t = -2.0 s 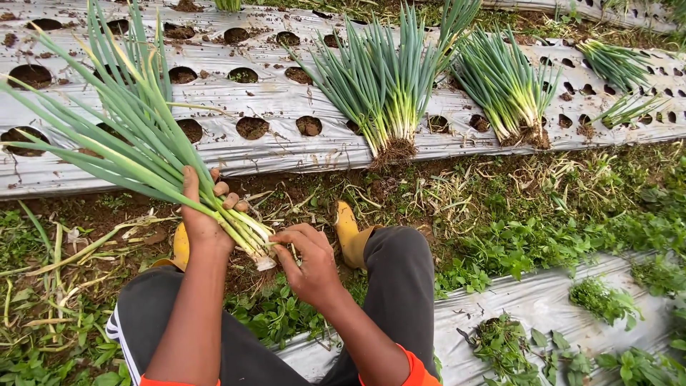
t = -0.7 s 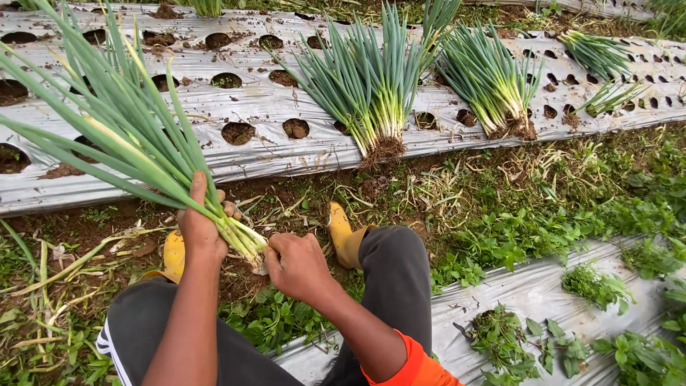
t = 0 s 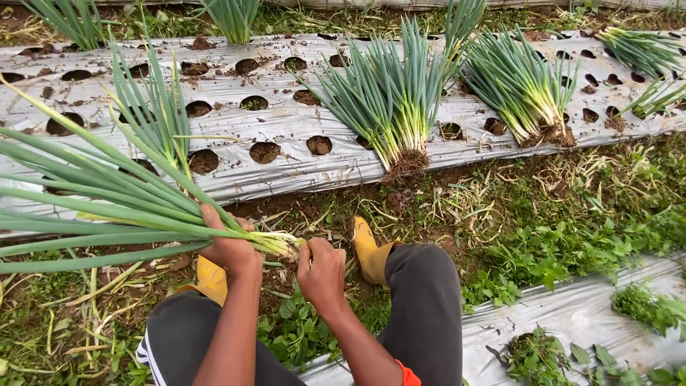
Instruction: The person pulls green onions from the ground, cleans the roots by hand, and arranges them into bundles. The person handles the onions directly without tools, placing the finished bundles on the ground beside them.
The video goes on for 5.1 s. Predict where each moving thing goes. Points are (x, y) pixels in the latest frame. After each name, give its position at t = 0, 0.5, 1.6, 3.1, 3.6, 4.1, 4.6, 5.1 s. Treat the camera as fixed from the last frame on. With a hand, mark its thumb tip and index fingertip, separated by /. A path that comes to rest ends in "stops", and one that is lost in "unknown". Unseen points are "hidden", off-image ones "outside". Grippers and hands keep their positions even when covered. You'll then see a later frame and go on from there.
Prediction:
bunch of green onions: (150, 209) (126, 202) (138, 204) (210, 192) (265, 194) (321, 197) (346, 200) (332, 198)
left hand: (205, 206)/(221, 216) (164, 200)/(193, 204) (189, 200)/(201, 201) (245, 209)/(209, 212) (274, 211)/(248, 200) (294, 239)/(285, 230) (306, 247)/(295, 244) (299, 239)/(302, 239)
right hand: (305, 247)/(303, 259) (282, 241)/(282, 253) (283, 248)/(285, 266) (312, 240)/(304, 233) (304, 242)/(293, 233) (306, 235)/(304, 225) (310, 237)/(316, 225) (308, 229)/(318, 216)

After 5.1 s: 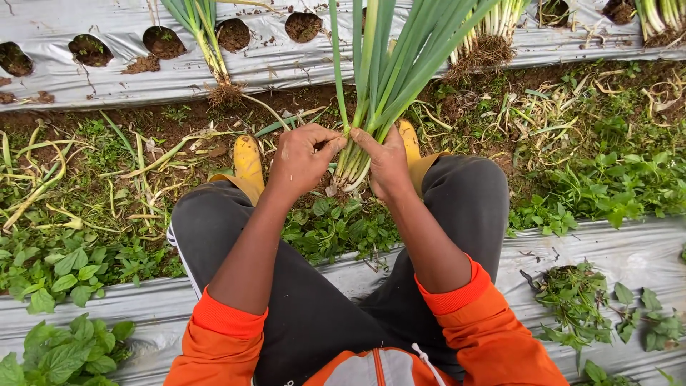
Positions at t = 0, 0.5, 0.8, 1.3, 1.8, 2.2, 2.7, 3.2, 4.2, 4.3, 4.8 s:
bunch of green onions: (383, 91) (386, 91) (399, 87) (416, 83) (432, 79) (410, 68) (380, 72) (378, 79) (385, 87) stops
left hand: (339, 139)/(342, 139) (347, 135)/(347, 139) (348, 143)/(350, 143) (358, 147)/(355, 136) (323, 129)/(331, 132) (352, 132)/(339, 106) (360, 157)/(337, 124) (355, 147)/(337, 112) (351, 140)/(355, 129) (352, 140)/(351, 129) (349, 137)/(350, 138)
right hand: (350, 129)/(362, 113) (356, 131)/(367, 118) (357, 129)/(370, 119) (373, 119)/(378, 115) (379, 116)/(379, 111) (391, 116)/(376, 97) (363, 128)/(376, 103) (363, 137)/(373, 110) (365, 134)/(368, 112) (364, 137)/(367, 115) (370, 129)/(374, 109)

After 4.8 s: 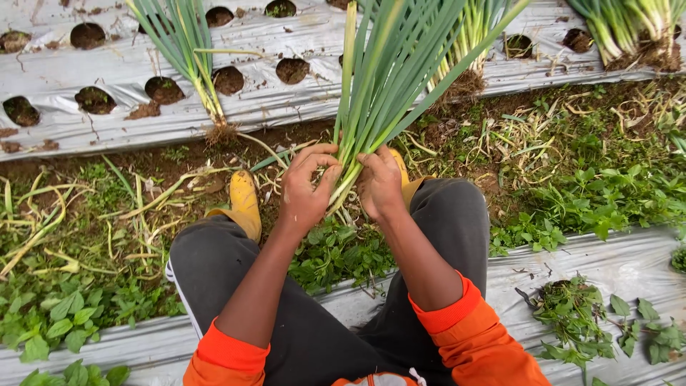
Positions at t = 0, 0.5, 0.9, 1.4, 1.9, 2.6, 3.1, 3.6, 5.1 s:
bunch of green onions: (368, 116) (412, 109) (440, 102) (467, 95) (427, 92) (344, 111) (349, 117) (357, 127) (369, 111)
left hand: (338, 164)/(338, 166) (346, 176)/(350, 177) (340, 186)/(343, 186) (327, 208)/(323, 185) (333, 156)/(322, 129) (362, 159)/(337, 146) (349, 168)/(326, 148) (347, 182)/(330, 154) (344, 166)/(323, 132)
right hand: (357, 156)/(360, 138) (392, 143)/(379, 129) (412, 137)/(409, 133) (438, 132)/(442, 136) (413, 133)/(408, 122) (373, 153)/(374, 136) (394, 82)/(390, 73) (386, 97)/(372, 100) (410, 121)/(407, 118)

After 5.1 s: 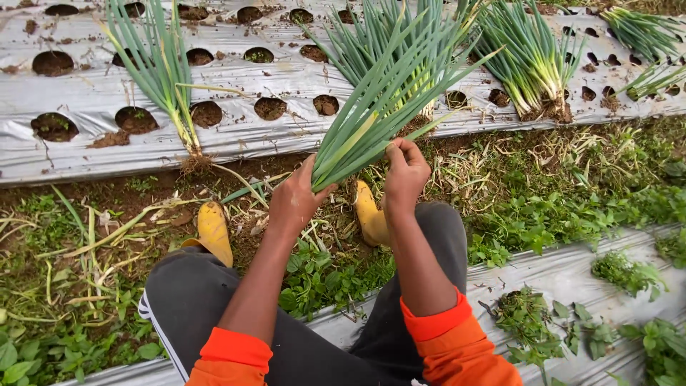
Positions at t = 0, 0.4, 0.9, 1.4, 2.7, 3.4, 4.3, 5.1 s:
bunch of green onions: (354, 139) (359, 142) (321, 130) (287, 101) (268, 114) (276, 118) (305, 120) (272, 125)
left hand: (332, 188)/(312, 157) (334, 193)/(318, 160) (313, 183)/(286, 159) (276, 159)/(254, 130) (249, 163)/(227, 131) (254, 168)/(236, 134) (271, 173)/(259, 141) (232, 160)/(223, 127)
right hand: (391, 147)/(389, 144) (400, 160)/(399, 159) (437, 153)/(434, 153) (375, 168)/(371, 158) (406, 116)/(401, 107) (397, 105)/(398, 101) (422, 117)/(422, 117) (466, 142)/(462, 135)

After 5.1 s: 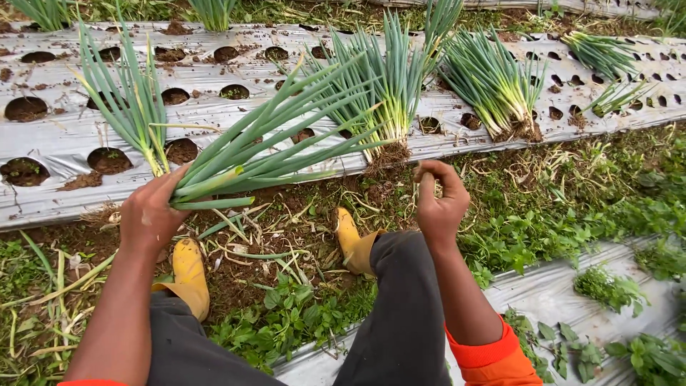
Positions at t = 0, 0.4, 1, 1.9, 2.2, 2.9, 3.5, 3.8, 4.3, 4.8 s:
bunch of green onions: (238, 163) (240, 170) (247, 167) (217, 168) (219, 170) (230, 171) (217, 174) (226, 171) (232, 186) (239, 188)
left hand: (197, 199)/(187, 168) (193, 196)/(186, 165) (193, 199)/(195, 169) (171, 185)/(162, 166) (172, 185)/(164, 167) (181, 190)/(174, 168) (173, 192)/(168, 169) (193, 200)/(179, 177) (195, 206)/(182, 181) (199, 208)/(189, 185)
right hand: (422, 173)/(417, 166) (399, 160)/(399, 154) (410, 174)/(403, 176) (406, 179)/(406, 155) (396, 162)/(405, 133) (386, 162)/(391, 162) (366, 186)/(362, 179) (346, 179)/(344, 168) (395, 160)/(397, 148) (410, 163)/(406, 163)

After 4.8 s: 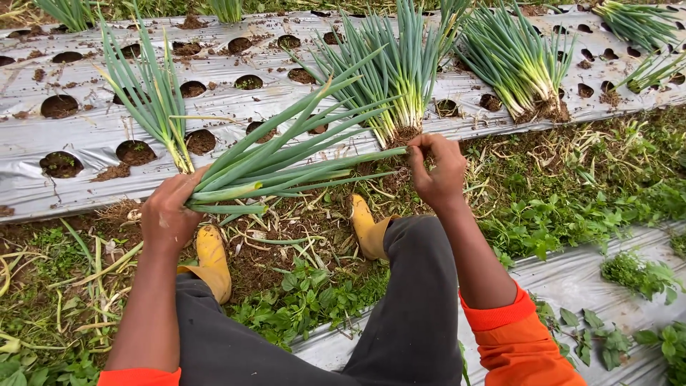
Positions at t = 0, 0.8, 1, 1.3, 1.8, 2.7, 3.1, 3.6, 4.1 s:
bunch of green onions: (252, 175) (269, 180) (270, 184) (270, 183) (261, 179) (255, 186) (250, 188) (253, 191) (247, 186)
left hand: (214, 194)/(204, 173) (222, 197)/(221, 178) (226, 199)/(224, 178) (224, 198)/(226, 177) (213, 182)/(218, 168) (192, 183)/(187, 168) (201, 186)/(186, 169) (193, 183)/(195, 172) (172, 192)/(183, 174)
right hand: (419, 145)/(415, 146) (375, 133)/(369, 129) (370, 141)/(365, 141) (370, 151)/(367, 154) (461, 143)/(459, 153) (447, 175)/(440, 170) (450, 181)/(442, 163) (411, 161)/(410, 162) (469, 125)/(466, 115)

